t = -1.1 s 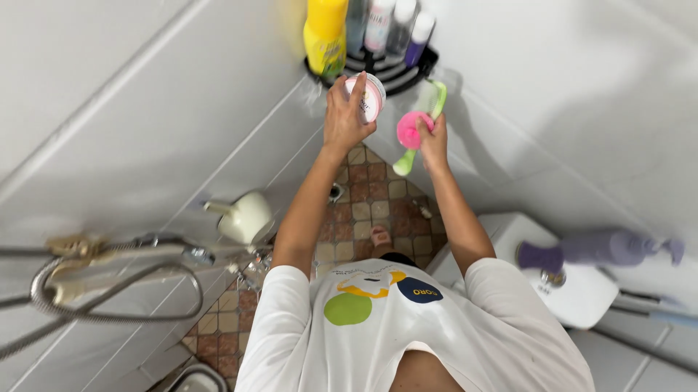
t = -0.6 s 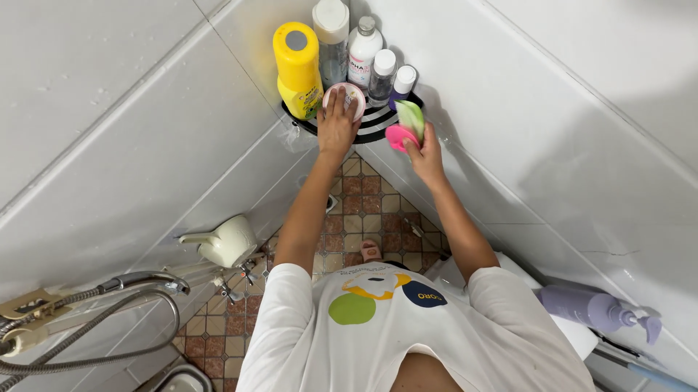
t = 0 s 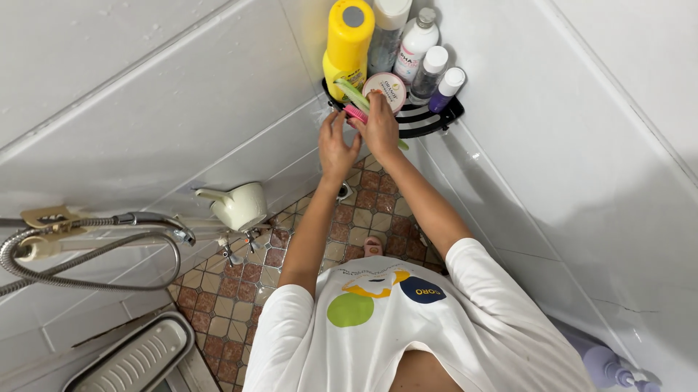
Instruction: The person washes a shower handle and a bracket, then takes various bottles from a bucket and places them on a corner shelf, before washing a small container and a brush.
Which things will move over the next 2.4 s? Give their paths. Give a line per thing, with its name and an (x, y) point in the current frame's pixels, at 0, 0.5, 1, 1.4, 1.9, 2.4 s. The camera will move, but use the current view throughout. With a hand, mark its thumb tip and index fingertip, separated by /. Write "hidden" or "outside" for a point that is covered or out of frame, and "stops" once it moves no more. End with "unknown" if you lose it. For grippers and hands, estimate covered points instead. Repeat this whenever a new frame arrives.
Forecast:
light green comb: (364, 105) (390, 108) (447, 119) (450, 110) (447, 109) (418, 82)
small purple bottle with white cap: (446, 90) (446, 90) (446, 90) (422, 91) (408, 111) (400, 107)
left hand: (357, 135)/(343, 112) (366, 121)/(354, 107) (401, 128)/(400, 115) (421, 96)/(422, 75) (425, 113)/(411, 95) (407, 118)/(401, 86)
right hand: (352, 121)/(370, 95) (387, 115)/(392, 99) (447, 122)/(452, 127) (454, 101)/(456, 85) (451, 100)/(442, 96) (421, 84)/(428, 85)

